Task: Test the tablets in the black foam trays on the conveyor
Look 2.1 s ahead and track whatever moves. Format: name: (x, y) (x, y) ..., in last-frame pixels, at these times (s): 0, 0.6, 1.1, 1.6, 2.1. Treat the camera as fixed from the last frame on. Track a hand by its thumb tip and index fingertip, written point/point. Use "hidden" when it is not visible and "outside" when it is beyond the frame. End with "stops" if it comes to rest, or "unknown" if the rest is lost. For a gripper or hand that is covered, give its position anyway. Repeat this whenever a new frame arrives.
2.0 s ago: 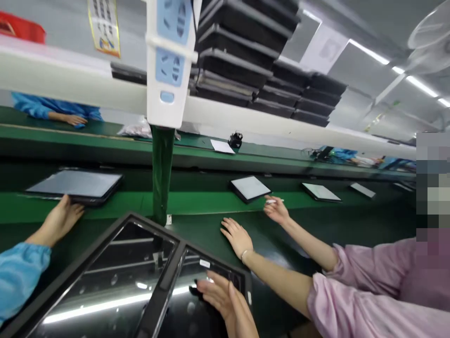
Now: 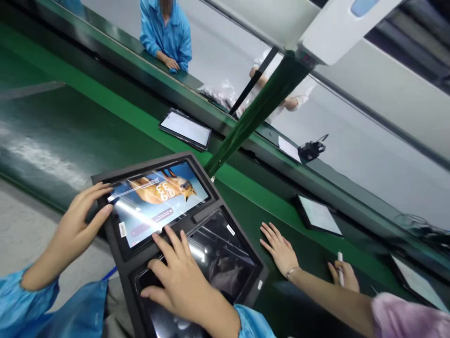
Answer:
left hand: (109, 205)/(112, 189) (141, 195)/(142, 181) (141, 242)/(158, 242) (137, 214)/(147, 208) (145, 204)/(156, 197)
right hand: (139, 299)/(151, 267) (212, 244)/(207, 238) (232, 249)/(224, 244) (240, 313)/(236, 284) (192, 276)/(202, 248)

